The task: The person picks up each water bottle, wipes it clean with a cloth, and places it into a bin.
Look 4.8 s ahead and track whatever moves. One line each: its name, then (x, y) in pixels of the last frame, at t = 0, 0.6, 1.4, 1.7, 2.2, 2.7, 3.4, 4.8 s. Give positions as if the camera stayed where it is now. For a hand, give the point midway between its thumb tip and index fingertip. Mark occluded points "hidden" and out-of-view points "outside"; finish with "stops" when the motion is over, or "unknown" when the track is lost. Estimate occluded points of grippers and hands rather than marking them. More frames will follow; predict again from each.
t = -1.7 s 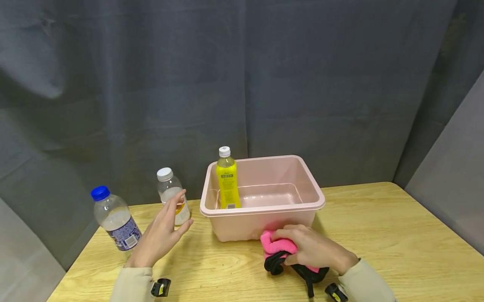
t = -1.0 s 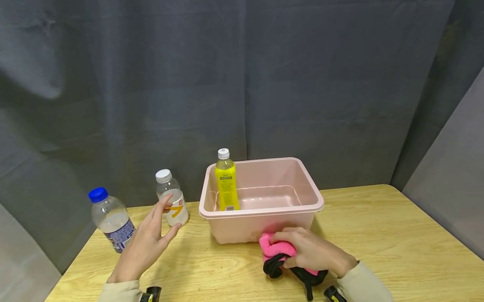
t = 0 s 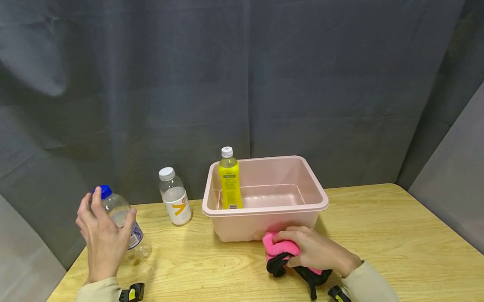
clear plastic bottle with blue cap: (125, 225) (124, 227) (151, 232) (170, 236) (196, 249) (201, 249) stops
pink cloth with black trim: (288, 255) (288, 255) (287, 255) (287, 255) (284, 256) (281, 256) (234, 216) (233, 266)
left hand: (128, 198) (123, 201) (156, 209) (177, 214) (205, 224) (207, 218) stops
right hand: (285, 252) (284, 252) (284, 252) (284, 252) (280, 252) (276, 254) (241, 220) (245, 267)

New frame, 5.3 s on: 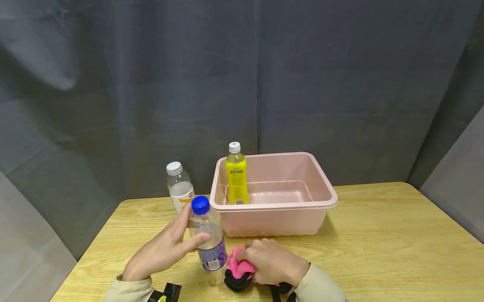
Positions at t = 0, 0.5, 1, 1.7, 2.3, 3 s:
pink cloth with black trim: (241, 269) (240, 229) (231, 222) (240, 261) (240, 261) (232, 222)
right hand: (253, 267) (244, 227) (241, 227) (252, 262) (252, 259) (242, 224)

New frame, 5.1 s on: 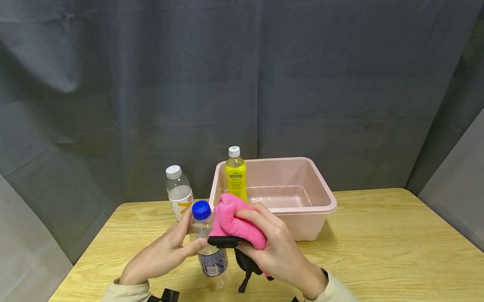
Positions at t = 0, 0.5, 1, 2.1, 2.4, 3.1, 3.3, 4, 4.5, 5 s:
pink cloth with black trim: (235, 226) (234, 230) (239, 272) (239, 226) (237, 224) (239, 264) (239, 271) (239, 237) (238, 226) (263, 201)
right hand: (243, 227) (243, 236) (251, 273) (247, 225) (245, 224) (247, 266) (253, 273) (246, 236) (248, 227) (267, 204)

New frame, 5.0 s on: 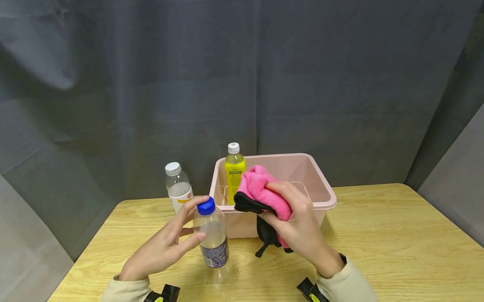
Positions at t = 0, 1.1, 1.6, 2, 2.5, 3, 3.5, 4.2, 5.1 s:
pink cloth with black trim: (262, 198) (233, 223) (237, 243) (242, 269) (239, 243) (241, 219) (236, 229) (241, 267) (234, 219)
right hand: (267, 201) (244, 231) (248, 252) (259, 271) (250, 243) (247, 219) (246, 234) (254, 268) (244, 221)

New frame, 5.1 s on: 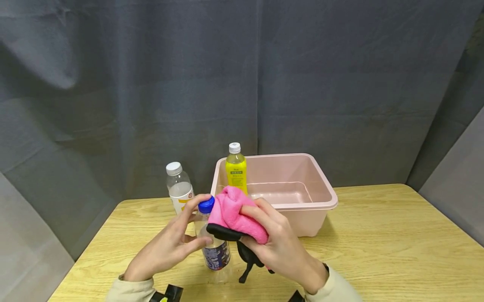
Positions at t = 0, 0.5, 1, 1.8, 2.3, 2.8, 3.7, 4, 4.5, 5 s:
pink cloth with black trim: (235, 219) (236, 225) (239, 225) (244, 226) (235, 220) (238, 242) (241, 240) (241, 222) (238, 227) (240, 266)

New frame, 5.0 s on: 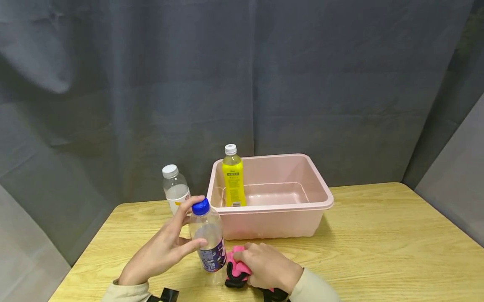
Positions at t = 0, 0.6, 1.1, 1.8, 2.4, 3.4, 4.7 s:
pink cloth with black trim: (237, 268) (239, 254) (234, 224) (231, 224) (247, 211) (236, 230) (237, 220)
right hand: (252, 269) (248, 256) (241, 226) (239, 226) (255, 213) (244, 236) (246, 224)

